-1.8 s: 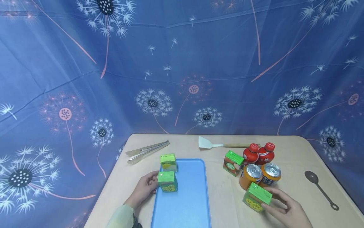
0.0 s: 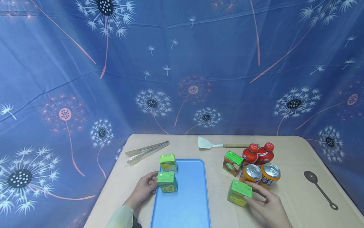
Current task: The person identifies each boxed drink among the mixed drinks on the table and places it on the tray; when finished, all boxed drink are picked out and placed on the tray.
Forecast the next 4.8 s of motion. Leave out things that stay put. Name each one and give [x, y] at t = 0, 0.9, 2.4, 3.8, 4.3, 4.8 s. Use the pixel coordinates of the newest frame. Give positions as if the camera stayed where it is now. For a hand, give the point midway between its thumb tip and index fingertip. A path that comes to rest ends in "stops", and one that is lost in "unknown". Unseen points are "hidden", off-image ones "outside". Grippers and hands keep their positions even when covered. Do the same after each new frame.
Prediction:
green juice box with yellow print: [239, 194] [218, 180] [198, 165] [191, 162] stops
right hand: [248, 190] [226, 177] [204, 161] [197, 158] [200, 159] [219, 159]

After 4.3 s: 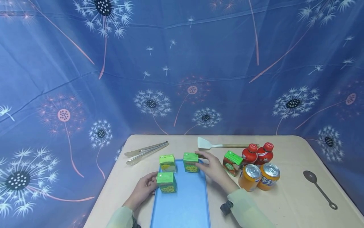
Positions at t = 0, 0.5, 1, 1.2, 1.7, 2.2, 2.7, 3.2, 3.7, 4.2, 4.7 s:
green and red juice box: [232, 163] [232, 163] [232, 163] [232, 163] [229, 164] [229, 164] [229, 164] [229, 164] [230, 165] [227, 166] [222, 167]
right hand: [199, 159] [218, 159] [236, 157] [237, 158] [238, 160] [238, 161] [237, 163] [236, 164] [236, 163] [232, 163] [227, 164]

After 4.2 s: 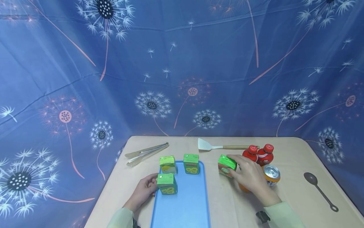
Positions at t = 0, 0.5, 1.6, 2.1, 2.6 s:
green and red juice box: [227, 167] [222, 168] [198, 176] [191, 178] [188, 179]
right hand: [232, 164] [228, 165] [203, 174] [194, 175] [192, 176]

